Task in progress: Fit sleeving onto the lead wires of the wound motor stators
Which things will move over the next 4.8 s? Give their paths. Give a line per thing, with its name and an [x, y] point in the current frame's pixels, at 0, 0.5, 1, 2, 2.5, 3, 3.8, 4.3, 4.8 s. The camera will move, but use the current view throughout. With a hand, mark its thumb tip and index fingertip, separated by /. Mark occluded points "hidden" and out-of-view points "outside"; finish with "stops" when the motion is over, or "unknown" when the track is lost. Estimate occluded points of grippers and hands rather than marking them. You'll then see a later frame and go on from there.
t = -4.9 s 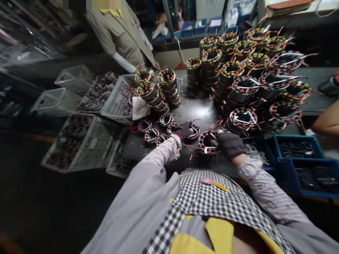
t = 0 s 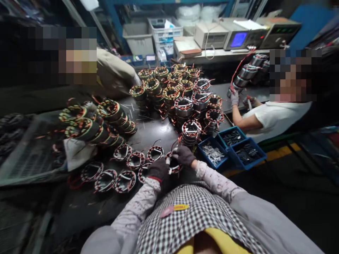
small wound stator with white sleeves: [173, 163] [173, 163] [174, 164] [176, 163] [173, 162] [169, 152] [164, 140] stops
left hand: [169, 159]/[165, 162] [169, 171]/[171, 168] [171, 164]/[171, 164] [183, 178]/[180, 161] unknown
right hand: [172, 156]/[172, 157] [172, 156]/[171, 157] [175, 156]/[173, 153] [195, 159]/[194, 158] [172, 150]/[172, 149] [193, 163]/[192, 162] [167, 159]/[169, 161] unknown

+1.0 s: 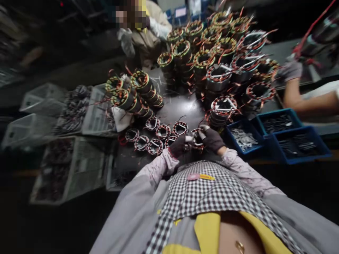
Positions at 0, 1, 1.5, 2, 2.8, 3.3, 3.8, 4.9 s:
small wound stator with white sleeves: [198, 139] [200, 138] [196, 137] [193, 127] [189, 114] stops
left hand: [195, 138]/[194, 138] [205, 154]/[203, 138] unknown
right hand: [200, 132]/[198, 128] [221, 138]/[219, 138] [197, 126]/[197, 125] [218, 142]/[216, 141] [191, 133]/[192, 136] unknown

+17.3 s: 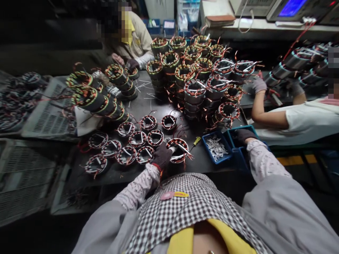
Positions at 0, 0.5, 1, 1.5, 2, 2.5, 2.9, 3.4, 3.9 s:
large wound stator with white sleeves: [177, 150] [170, 149] [177, 152] stops
bunch of black sleeving pieces: hidden [209, 145] [202, 162] [199, 168] [187, 161] [195, 165] [196, 167] [187, 160] [194, 162]
left hand: [173, 148]/[171, 141] [199, 154]/[197, 145] [170, 147]/[174, 140] [184, 165]/[180, 156] [184, 165]/[179, 158] stops
right hand: [234, 133]/[236, 131] [208, 143]/[215, 140] [200, 154]/[204, 153] [198, 161]/[200, 160] [186, 156]/[186, 156] [196, 161]/[197, 160] [196, 161]/[197, 161] [188, 162]/[186, 160] [195, 161]/[193, 158]

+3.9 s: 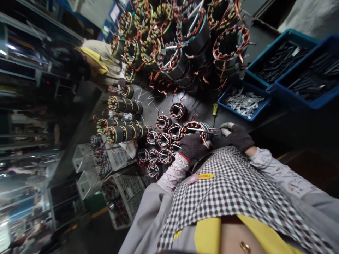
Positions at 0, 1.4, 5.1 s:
right hand: [221, 130]/[218, 128] [257, 66]/[265, 65] [216, 122]/[214, 115]

